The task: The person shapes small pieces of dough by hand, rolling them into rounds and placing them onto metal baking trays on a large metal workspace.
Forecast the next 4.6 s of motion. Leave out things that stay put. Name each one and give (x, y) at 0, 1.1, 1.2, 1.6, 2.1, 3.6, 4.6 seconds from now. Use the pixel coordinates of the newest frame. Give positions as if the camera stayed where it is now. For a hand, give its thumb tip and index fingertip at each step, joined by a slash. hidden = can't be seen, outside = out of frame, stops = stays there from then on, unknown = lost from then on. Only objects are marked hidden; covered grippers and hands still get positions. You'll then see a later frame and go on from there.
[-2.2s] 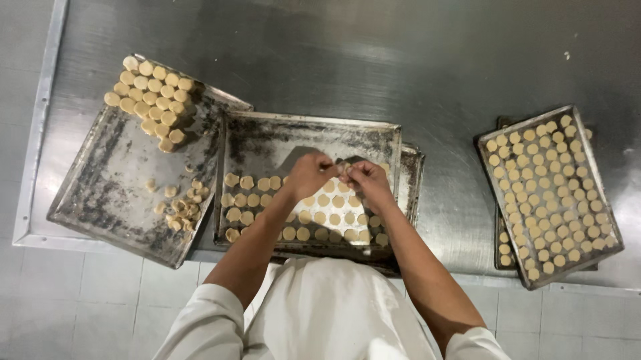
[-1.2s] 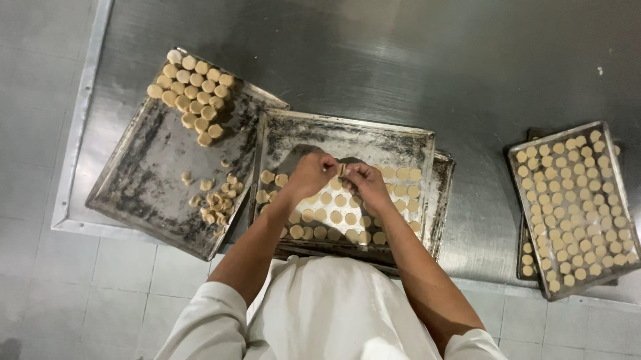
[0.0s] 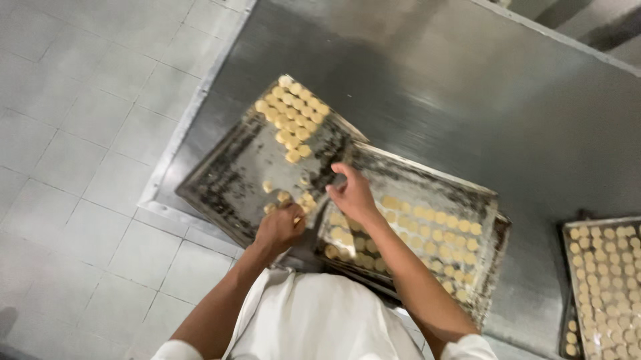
small stack of dough rounds: (292, 156) (295, 179) (310, 181) (367, 187) (412, 183) (385, 163) (403, 162)
left hand: (303, 220)/(300, 218) (271, 199)/(270, 195) (296, 191)/(295, 187) (356, 188)/(353, 189) (368, 174)/(368, 174) (353, 159)/(352, 161) (355, 159)/(350, 161)
right hand: (330, 187)/(335, 168) (305, 189)/(309, 178) (319, 189)/(322, 178) (363, 191)/(363, 184) (392, 187)/(393, 178) (371, 166)/(371, 163) (377, 168)/(377, 162)

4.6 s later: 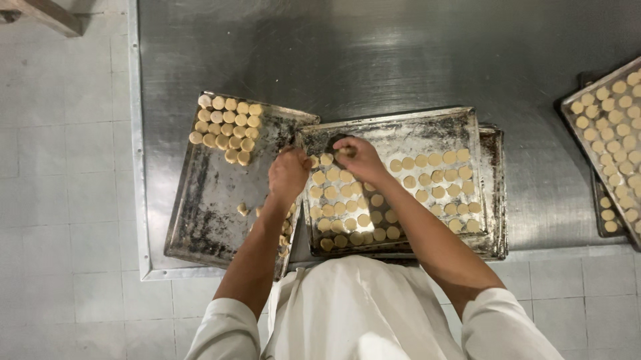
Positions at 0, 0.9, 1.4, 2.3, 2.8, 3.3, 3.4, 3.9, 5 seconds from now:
small stack of dough rounds: (345, 151) (366, 153) (372, 149) (381, 153) (385, 155) hidden hidden hidden (399, 149)
left hand: (310, 159)/(307, 162) (356, 155)/(354, 156) (364, 152)/(359, 154) (376, 159)/(375, 150) (380, 164)/(378, 164) (379, 158)/(381, 154) (382, 159)/(385, 156) (351, 160)/(350, 160) (369, 147)/(370, 146)
right hand: (336, 157)/(333, 150) (366, 156)/(370, 154) (376, 152)/(375, 152) (391, 150)/(388, 153) (373, 145)/(371, 147) (370, 146)/(368, 149) (370, 147)/(369, 150) (409, 151)/(411, 160) (405, 151)/(398, 144)

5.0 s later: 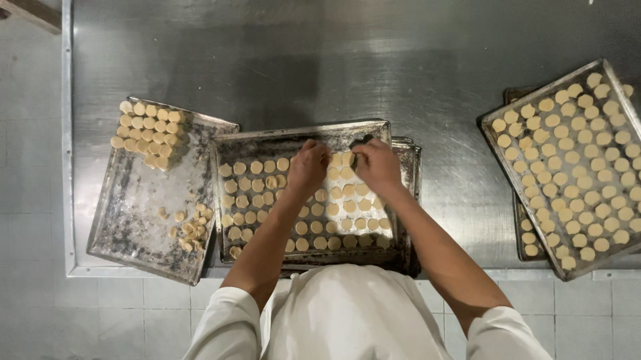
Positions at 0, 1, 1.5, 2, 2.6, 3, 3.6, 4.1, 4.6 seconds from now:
small stack of dough rounds: (356, 158) (373, 158) (376, 152) (373, 149) (361, 151) (354, 150) (342, 150) (335, 152) hidden
left hand: (326, 155)/(328, 154) (368, 156)/(364, 156) (364, 149)/(361, 151) (362, 147)/(355, 151) (355, 150)/(352, 150) (346, 151)/(340, 154) (334, 155)/(329, 159) (328, 152)/(325, 154) (302, 168)/(299, 168)
right hand: (360, 160)/(355, 153) (377, 162)/(376, 149) (382, 153)/(385, 148) (374, 152)/(375, 152) (366, 152)/(364, 154) (357, 148)/(353, 151) (345, 151)/(346, 153) (341, 149)/(340, 153) (344, 152)/(343, 148)

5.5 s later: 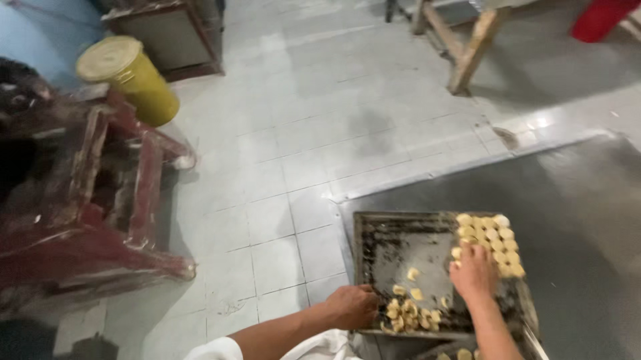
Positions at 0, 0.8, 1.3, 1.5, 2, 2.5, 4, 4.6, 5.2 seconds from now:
small stack of dough rounds: (459, 256) (465, 267) (465, 278) (445, 284) (515, 343) outside outside outside outside
left hand: (374, 314)/(372, 308) (381, 301)/(377, 302) (389, 304)/(389, 301) (395, 299)/(405, 296) (489, 327)/(485, 327) outside (535, 352)/(522, 348) (525, 343)/(522, 341) (509, 324)/(508, 325)
right hand: (454, 264)/(463, 244) (461, 282)/(466, 268) (457, 281)/(461, 267) (453, 288)/(454, 278) (494, 336)/(492, 327) outside outside (531, 358)/(531, 348) (523, 359)/outside

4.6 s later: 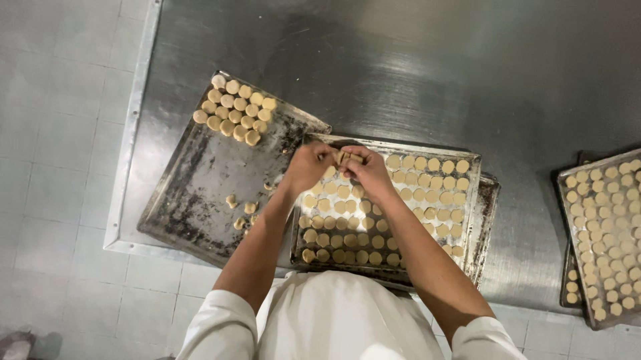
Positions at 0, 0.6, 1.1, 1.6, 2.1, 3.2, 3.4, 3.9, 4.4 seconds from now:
metal baking tray with rows of dough rounds: (386, 212) (386, 212) (386, 212) (396, 205) (386, 203) (640, 244) outside outside outside
small stack of dough rounds: (350, 158) (347, 170) (351, 169) (406, 249) (481, 231) (592, 314) (593, 295) (523, 275) (448, 253)
left hand: (331, 156)/(331, 156) (318, 152)/(320, 152) (316, 149)/(313, 149) (315, 209)/(311, 204) (288, 216)/(286, 203) (586, 139)/(563, 143) (625, 118)/(607, 116) (426, 190)/(426, 184) (380, 232)/(380, 225)
right hand: (344, 159)/(341, 151) (344, 163)/(344, 169) (354, 167)/(352, 168) (409, 246)/(407, 247) (474, 227)/(475, 225) (599, 315)/(595, 313) (594, 296)/(591, 294) (498, 234)/(496, 234) (451, 250)/(451, 246)

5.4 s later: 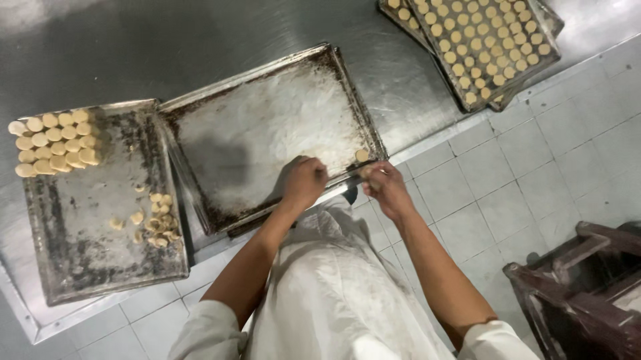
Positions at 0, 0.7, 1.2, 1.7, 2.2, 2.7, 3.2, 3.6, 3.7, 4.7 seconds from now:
small stack of dough rounds: (373, 180) (348, 173) (334, 180) (325, 183) (322, 184) (300, 192) (285, 196) (280, 194) (279, 195) (264, 201)
left hand: (327, 172)/(326, 171) (343, 175)/(341, 177) (325, 180)/(323, 179) (314, 191)/(309, 191) (289, 193)/(289, 191) (291, 196)/(291, 194) (271, 201)/(271, 200) (273, 202)/(271, 203) (272, 202)/(271, 202) (250, 210)/(245, 213)
right hand: (365, 171)/(369, 168) (350, 175)/(352, 179) (343, 182)/(341, 182) (325, 193)/(320, 176) (322, 189)/(318, 175) (303, 195)/(300, 185) (286, 195)/(288, 192) (281, 198)/(276, 186) (281, 201)/(276, 188) (265, 206)/(260, 196)

